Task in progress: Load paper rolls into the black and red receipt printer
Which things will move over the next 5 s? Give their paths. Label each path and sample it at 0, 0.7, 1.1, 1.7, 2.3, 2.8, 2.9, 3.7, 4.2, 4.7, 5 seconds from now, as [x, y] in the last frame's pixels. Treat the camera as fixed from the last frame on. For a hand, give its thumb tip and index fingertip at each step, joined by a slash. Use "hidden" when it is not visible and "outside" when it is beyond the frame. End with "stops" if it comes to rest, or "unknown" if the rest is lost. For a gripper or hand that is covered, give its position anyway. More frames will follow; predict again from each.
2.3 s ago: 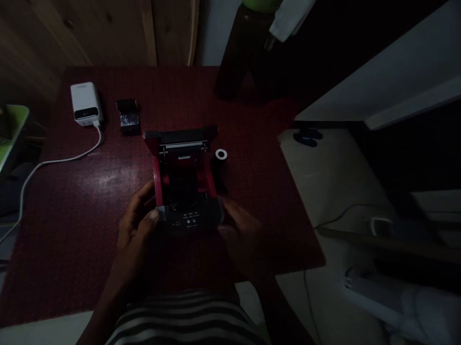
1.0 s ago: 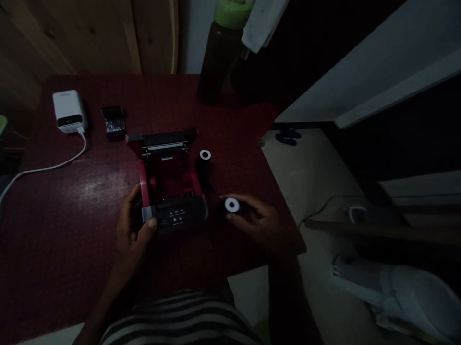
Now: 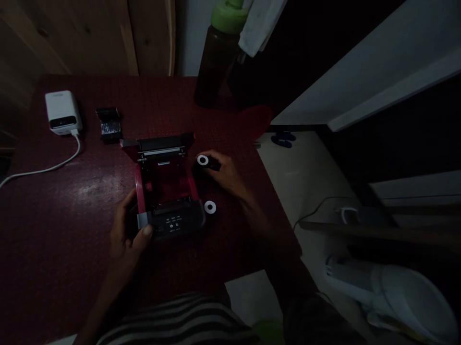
black-wrapped paper roll with white end: [203, 163] [159, 188] hidden hidden hidden hidden hidden hidden hidden hidden [160, 186]
left hand: [149, 221]/[136, 189] [151, 222]/[139, 190] [152, 222]/[138, 190] [121, 198]/[116, 171] [145, 189]/[132, 172] [148, 194]/[141, 175] [140, 197]/[139, 178] [147, 213]/[138, 186] stops
right hand: [198, 168]/[194, 160] [169, 187]/[158, 191] [166, 184]/[158, 189] [168, 200]/[165, 211] [182, 212]/[167, 212] [177, 212]/[169, 210] [183, 214]/[174, 205] [203, 212]/[200, 198] [177, 185]/[164, 185] unknown

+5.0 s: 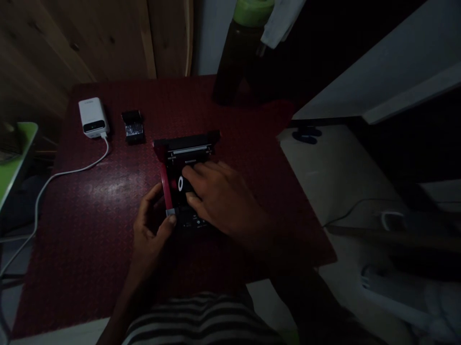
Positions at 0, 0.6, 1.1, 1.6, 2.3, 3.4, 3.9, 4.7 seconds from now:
black-wrapped paper roll with white end: [186, 184] [230, 162] [227, 168] stops
black-wrapped paper roll with white end: [231, 208] [231, 208] [231, 208] [252, 203] hidden hidden hidden hidden
left hand: [176, 211]/[164, 184] [177, 209]/[164, 182] [178, 209]/[167, 184] [177, 210]/[164, 184] [176, 213]/[164, 187] [162, 156]/[164, 163] [179, 193]/[168, 176] [172, 208]/[163, 181]
right hand: [191, 189]/[181, 182] [225, 167]/[228, 156] [239, 194]/[237, 181] [245, 211]/[242, 195] [190, 182]/[182, 189] [210, 205]/[195, 210] [204, 210]/[193, 212] [219, 217]/[221, 198]

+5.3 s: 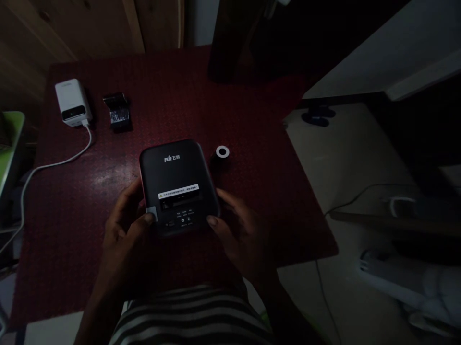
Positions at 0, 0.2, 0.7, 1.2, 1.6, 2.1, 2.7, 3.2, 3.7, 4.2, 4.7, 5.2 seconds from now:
black-wrapped paper roll with white end: [220, 156] [220, 156] [220, 156] [220, 156] [220, 156] [220, 156] [220, 156] [224, 155] [177, 178] hidden hidden hidden
black-wrapped paper roll with white end: hidden hidden hidden hidden [166, 176] [259, 194] [223, 199] stops
left hand: [153, 208]/[143, 178] [154, 207]/[144, 177] [155, 204]/[142, 176] [153, 209]/[144, 177] [155, 210]/[144, 177] [154, 209]/[144, 178] [157, 209]/[145, 177] [157, 207]/[145, 176] [154, 211]/[145, 179] [155, 211]/[145, 179] [150, 208]/[143, 178] [125, 124]/[136, 142]
right hand: [206, 216]/[209, 190] [206, 216]/[210, 190] [205, 214]/[210, 189] [176, 180]/[163, 183] [172, 174]/[163, 178] [247, 201]/[248, 183] [236, 208]/[233, 183] [219, 161]/[219, 150] [190, 182]/[171, 172] [177, 171]/[167, 177] [179, 194]/[172, 207] [181, 194]/[169, 202]

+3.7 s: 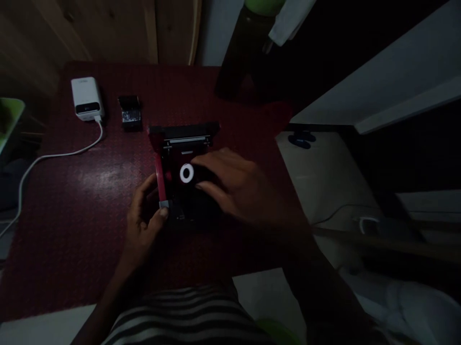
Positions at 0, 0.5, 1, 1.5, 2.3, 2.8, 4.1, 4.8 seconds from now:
black-wrapped paper roll with white end: [193, 174] hidden hidden hidden hidden hidden hidden [178, 173]
left hand: [166, 204]/[158, 174] [166, 205]/[157, 175] [164, 201]/[156, 173] [153, 121]/[158, 139] [173, 187]/[159, 156] [166, 201]/[156, 170] stops
right hand: [202, 179]/[186, 169] [185, 171]/[174, 176] [189, 191]/[181, 203] [195, 189]/[181, 197] [196, 203]/[183, 203] [228, 198]/[217, 189] [180, 170]/[170, 173] [183, 176]/[171, 171]

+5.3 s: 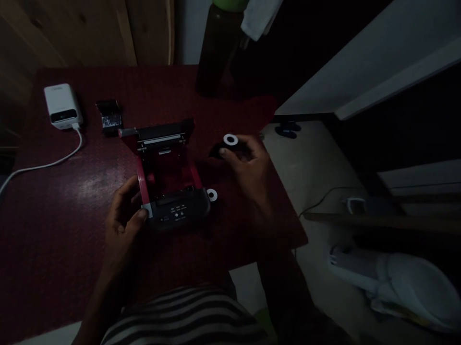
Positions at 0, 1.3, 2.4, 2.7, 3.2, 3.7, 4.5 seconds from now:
black-wrapped paper roll with white end: [228, 146] [212, 157] stops
black-wrapped paper roll with white end: [212, 196] [227, 185] hidden hidden hidden hidden hidden
left hand: [148, 204]/[138, 177] [149, 204]/[139, 177] [148, 205]/[141, 179] [132, 182]/[127, 160] [144, 163]/[136, 155] [154, 188]/[142, 164] [152, 202]/[144, 174]
right hand: [221, 149]/[225, 141] [225, 191]/[206, 175] [171, 187]/[153, 195] [172, 192]/[168, 203] [184, 196]/[173, 200] [182, 202]/[170, 202] [199, 214]/[202, 190]

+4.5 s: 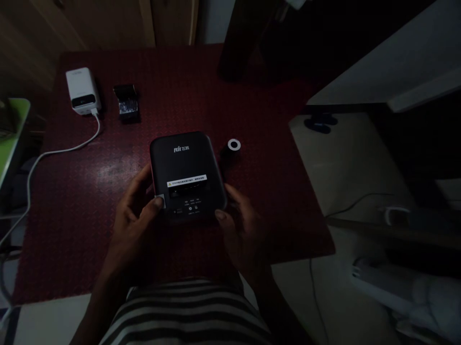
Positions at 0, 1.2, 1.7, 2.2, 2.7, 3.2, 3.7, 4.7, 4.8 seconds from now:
black and red receipt printer: [187, 178] [184, 170] stops
black-wrapped paper roll with white end: [231, 149] [231, 149] [231, 149] [231, 149] [231, 149] [232, 150] [201, 169] hidden hidden
black-wrapped paper roll with white end: hidden hidden [176, 165] [263, 188] [237, 191] [237, 191] [237, 191] hidden hidden
left hand: [165, 193]/[158, 163] [166, 197]/[154, 166] [166, 197]/[155, 167] [166, 196]/[156, 166] [167, 196]/[156, 166] [167, 194]/[156, 165] [166, 196]/[156, 167] [152, 189]/[150, 164] [141, 173]/[142, 152]
right hand: [213, 210]/[218, 185] [179, 167]/[171, 172] [186, 170]/[169, 163] [252, 193]/[258, 179] [239, 205]/[235, 179] [228, 157]/[227, 143] [210, 175]/[190, 164] [189, 183]/[180, 198] [188, 182]/[182, 196]

